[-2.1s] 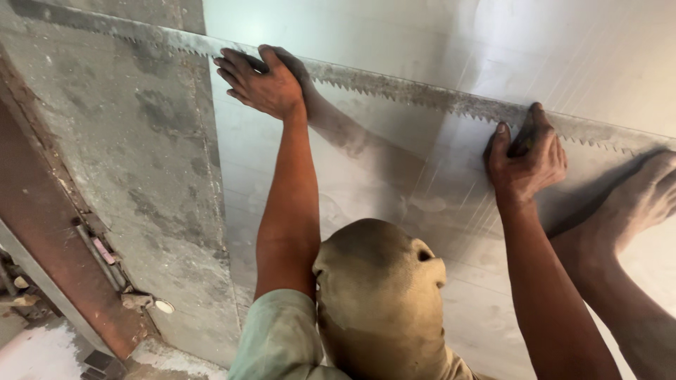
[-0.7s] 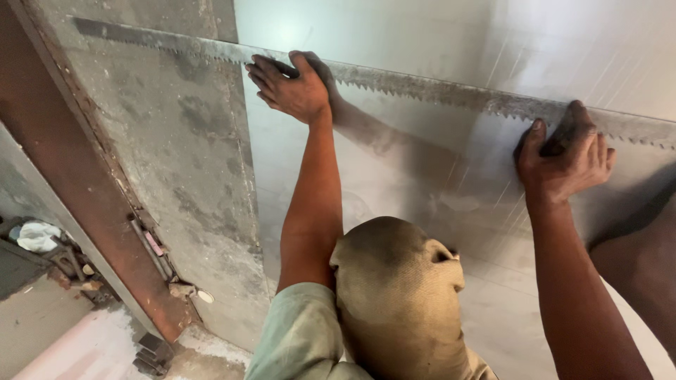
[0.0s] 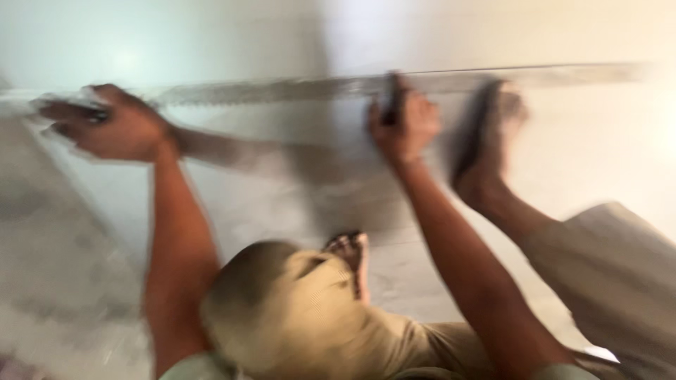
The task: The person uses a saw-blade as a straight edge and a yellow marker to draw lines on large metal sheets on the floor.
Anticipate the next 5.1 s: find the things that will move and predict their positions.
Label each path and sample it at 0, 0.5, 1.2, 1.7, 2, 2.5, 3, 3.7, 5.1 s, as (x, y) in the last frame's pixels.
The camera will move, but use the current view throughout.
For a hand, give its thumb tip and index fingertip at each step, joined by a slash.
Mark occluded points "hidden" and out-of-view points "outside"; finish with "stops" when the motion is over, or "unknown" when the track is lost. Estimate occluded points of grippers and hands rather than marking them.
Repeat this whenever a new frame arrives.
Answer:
long toothed saw blade: (264, 92) (286, 89) (204, 89) (163, 101) (171, 99) (237, 85) (255, 84) (215, 77) (278, 74)
yellow marker: hidden hidden (342, 38) (61, 68) (152, 63) (300, 53) (447, 44) (377, 94) (385, 95)
left hand: (101, 86)/(49, 104) (103, 87)/(91, 104) (109, 81)/(56, 94) (99, 92)/(51, 100) (102, 86)/(56, 95) (106, 81)/(68, 85) (110, 81)/(67, 94) (97, 63)/(40, 82) (102, 71)/(79, 92)
right hand: (382, 97)/(399, 75) (383, 94)/(404, 72) (340, 56)/(333, 28) (103, 76)/(63, 54) (98, 80)/(59, 72) (417, 73)/(372, 63) (471, 59)/(452, 41) (365, 85)/(381, 62) (379, 85)/(398, 59)

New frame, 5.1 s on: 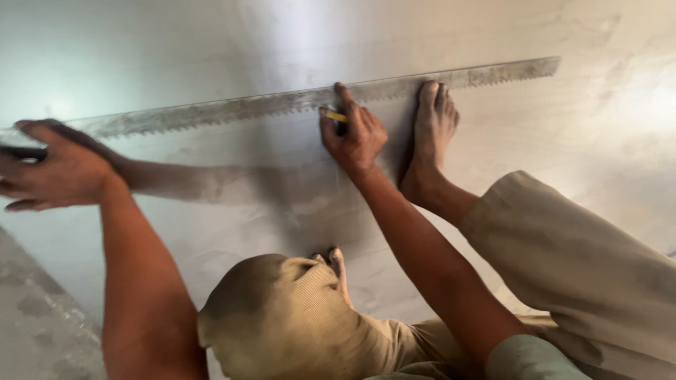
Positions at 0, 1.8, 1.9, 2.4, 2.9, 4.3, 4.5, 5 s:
long toothed saw blade: (227, 110) (193, 114) (191, 110) (130, 119) (91, 138) (197, 110) (186, 108) (201, 117)
yellow marker: (335, 116) (207, 160) (215, 164) (64, 82) hidden hidden (371, 63) (325, 139)
left hand: (23, 129)/outside (57, 128)/outside (40, 125)/outside (19, 121)/outside (0, 130)/outside (21, 124)/outside (15, 123)/outside (27, 127)/outside
right hand: (327, 109)/(341, 83) (224, 161)/(210, 153) (232, 167)/(221, 159) (96, 93)/(69, 79) unknown

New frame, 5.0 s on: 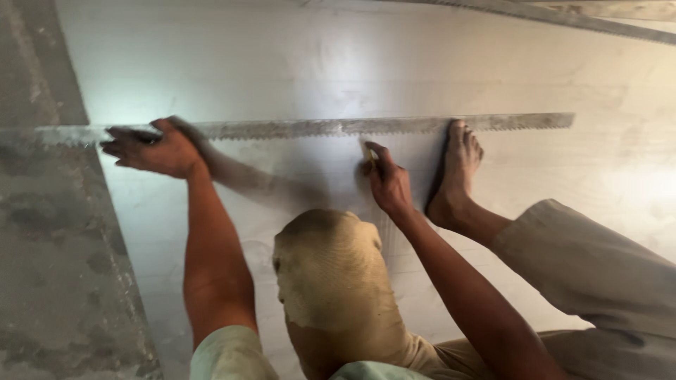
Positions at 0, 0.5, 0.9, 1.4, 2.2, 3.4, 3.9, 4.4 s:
long toothed saw blade: (269, 130) (271, 128) (261, 129) (234, 130) (230, 129) outside outside outside
yellow marker: (368, 153) (392, 145) (392, 145) (387, 146) hidden hidden hidden hidden
left hand: (151, 116)/(106, 128) (159, 120)/(114, 129) (177, 146)/(139, 144) (171, 149)/(135, 146) (171, 147)/(134, 144) (260, 48)/(233, 28) outside outside
right hand: (376, 163)/(374, 141) (386, 156)/(401, 121) (384, 158)/(400, 122) (380, 156)/(397, 121) (373, 151)/(399, 121) (459, 42)/(476, 16) outside outside

